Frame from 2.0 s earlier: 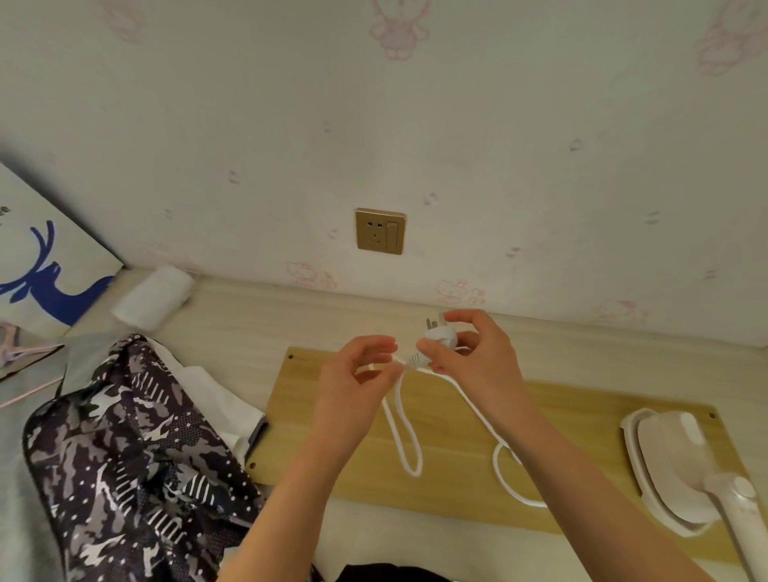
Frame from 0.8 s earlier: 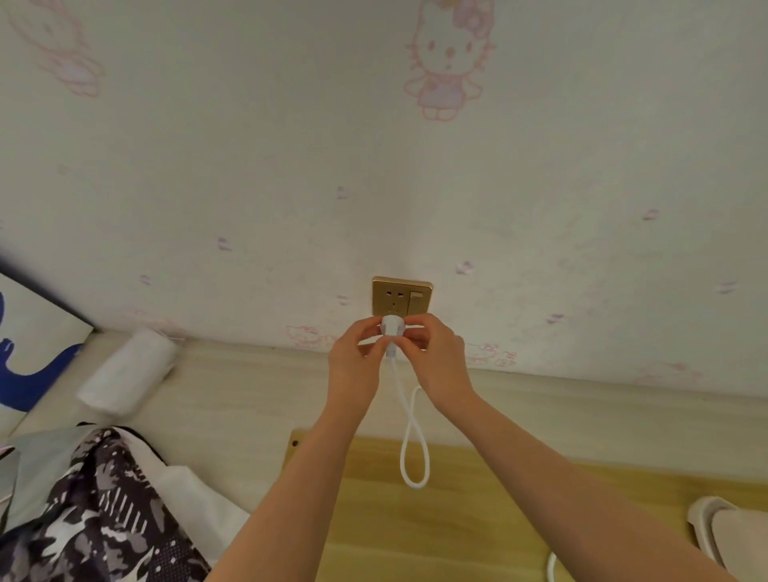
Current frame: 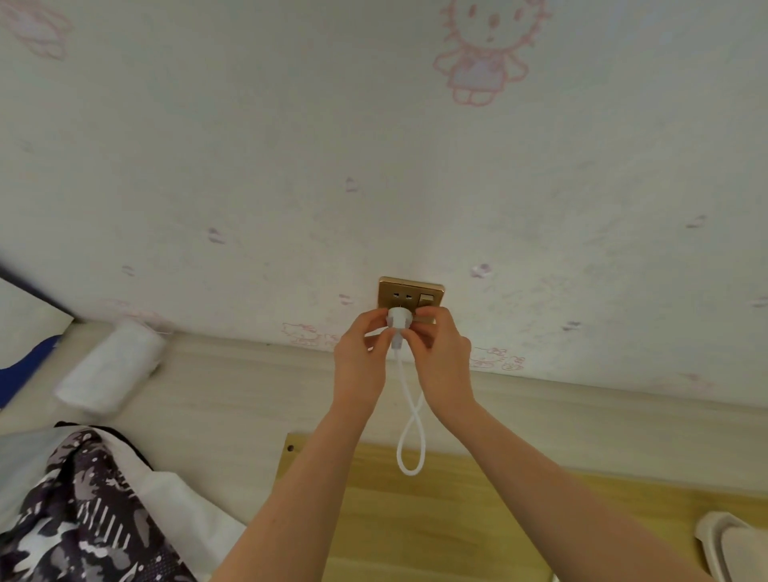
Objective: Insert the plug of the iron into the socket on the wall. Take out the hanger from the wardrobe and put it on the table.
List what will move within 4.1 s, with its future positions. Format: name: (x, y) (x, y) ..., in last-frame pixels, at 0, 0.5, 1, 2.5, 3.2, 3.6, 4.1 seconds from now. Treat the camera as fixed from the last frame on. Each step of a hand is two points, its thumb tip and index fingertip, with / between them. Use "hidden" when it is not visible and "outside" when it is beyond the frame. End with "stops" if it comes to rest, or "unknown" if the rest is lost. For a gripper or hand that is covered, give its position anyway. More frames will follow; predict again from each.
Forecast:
left hand: (391, 326)/(394, 308) (387, 324)/(392, 308) (382, 362)/(381, 346) outside unknown
right hand: (405, 328)/(413, 313) (409, 323)/(408, 316) (423, 360)/(430, 345) outside unknown

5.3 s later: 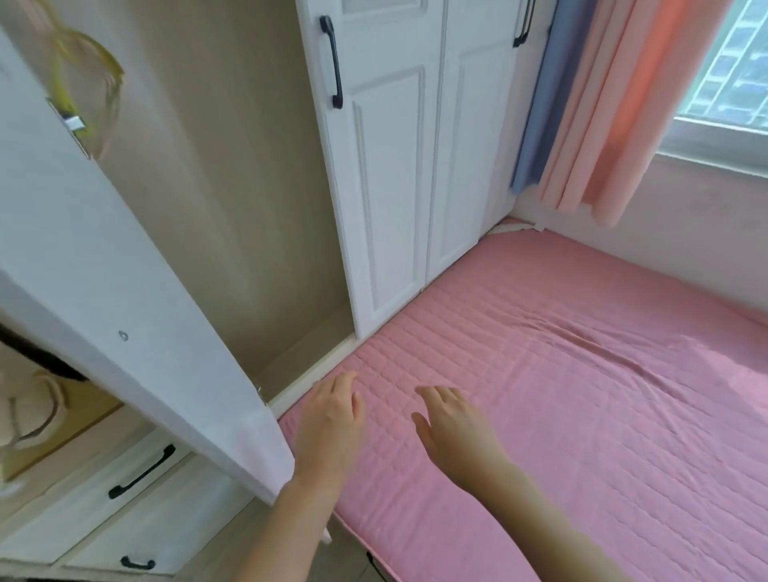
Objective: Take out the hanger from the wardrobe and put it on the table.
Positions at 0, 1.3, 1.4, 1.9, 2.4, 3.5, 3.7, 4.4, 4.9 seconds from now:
bunch of pink and yellow hangers: (82, 78) (97, 13) (92, 7) (94, 24) (101, 51) (95, 30) (88, 1) (185, 70) (303, 218)
left hand: (355, 389)/(355, 371) (121, 78)/(88, 50) (100, 62)/(74, 39) (71, 72)/(68, 83) (76, 81)/(68, 88) (90, 68)/(98, 65) (82, 45)/(91, 43) (179, 124)/(188, 114) (281, 248)/(291, 245)
right hand: (414, 409)/(414, 389) (209, 118)/(206, 118) (200, 109)/(196, 109) (152, 78)/(155, 96) (96, 72)/(108, 87) (118, 49)/(123, 68) (125, 29)/(123, 45) (217, 94)/(224, 104) (330, 227)/(334, 244)

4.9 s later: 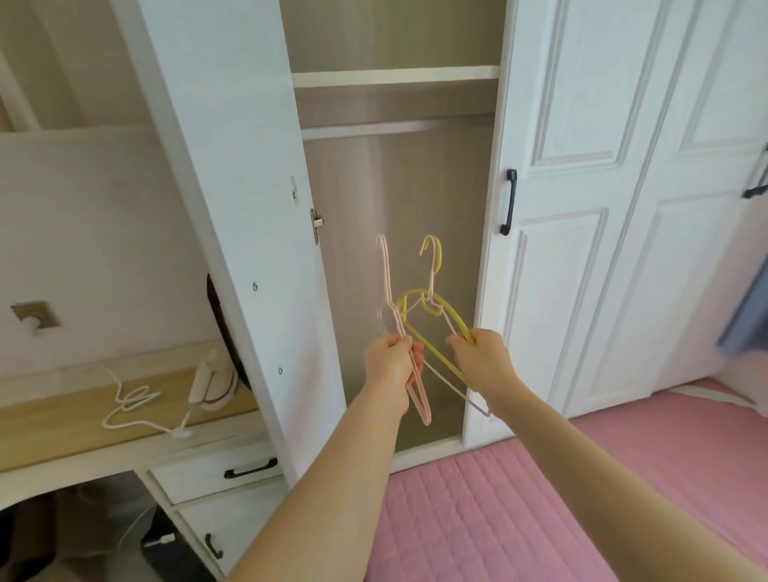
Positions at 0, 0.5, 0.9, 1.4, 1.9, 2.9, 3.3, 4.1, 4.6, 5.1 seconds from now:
bunch of pink and yellow hangers: (422, 331) (431, 553) outside outside outside outside outside (173, 481) (222, 416) (223, 370)
left hand: (407, 341)/(416, 342) outside outside outside outside outside outside (193, 467)/(198, 454) (238, 407)/(249, 398) (239, 366)/(244, 361)
right hand: (453, 337)/(451, 354) outside outside outside outside outside outside (189, 484)/(178, 500) (219, 429)/(216, 432) (222, 385)/(221, 387)

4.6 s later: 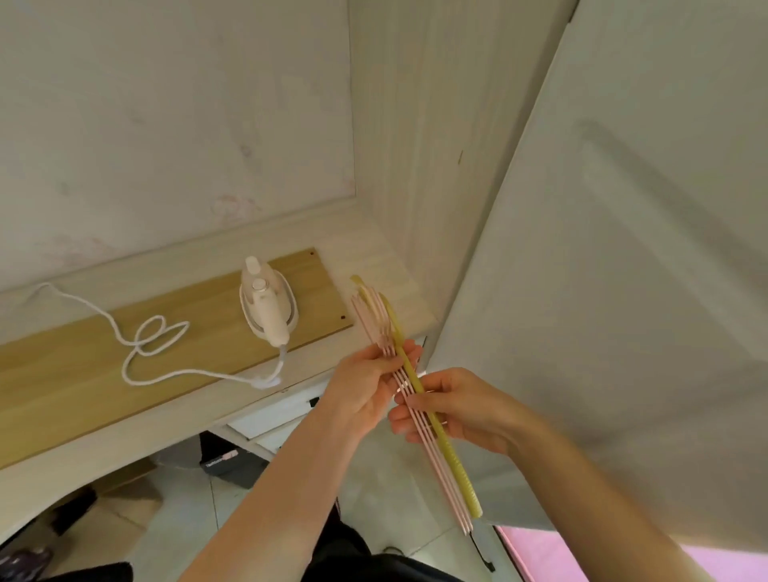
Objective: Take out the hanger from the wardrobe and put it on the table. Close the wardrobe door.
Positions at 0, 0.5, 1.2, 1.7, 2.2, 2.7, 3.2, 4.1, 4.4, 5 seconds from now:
bunch of pink and yellow hangers: (408, 386) (365, 324) (365, 286) (382, 264) (373, 265) (370, 273) (369, 280) (367, 270) stops
left hand: (403, 361)/(412, 346) (354, 293)/(359, 284) (357, 212)/(361, 204) (340, 207)/(354, 206) (319, 255)/(324, 247) (320, 285)/(312, 255) (329, 306)/(325, 274) (337, 284)/(339, 254) (351, 314)/(359, 285) (430, 351)/(446, 328)
right hand: (405, 403)/(394, 405) (346, 327)/(339, 327) (352, 282)/(346, 286) (386, 276)/(376, 278) (375, 283)/(372, 286) (372, 291)/(370, 295) (373, 293)/(370, 297) (377, 291)/(384, 285) (376, 318)/(388, 301) (456, 385)/(477, 360)

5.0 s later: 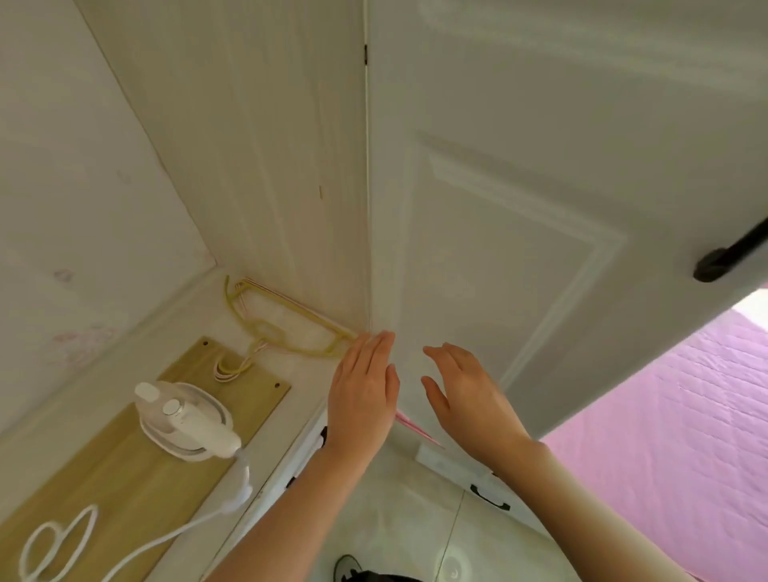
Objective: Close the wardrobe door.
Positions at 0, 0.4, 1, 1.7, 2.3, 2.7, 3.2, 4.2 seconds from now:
white wardrobe door with black handle: (540, 192) (540, 192) (521, 194) (530, 157) (502, 128) (454, 112) (411, 99) (350, 77)
left hand: (389, 365)/(388, 338) (498, 386)/(494, 347) (585, 326)/(593, 269) (629, 296)/(626, 230) (619, 245)/(623, 188) (578, 202)/(587, 150) (510, 188)/(534, 132) (429, 144)/(437, 96)
right hand: (425, 380)/(428, 349) (563, 423)/(554, 386) (692, 359)/(697, 332) (665, 302)/(672, 303) (656, 235)/(664, 218) (621, 179)/(629, 166) (559, 159)/(589, 110) (448, 146)/(464, 89)

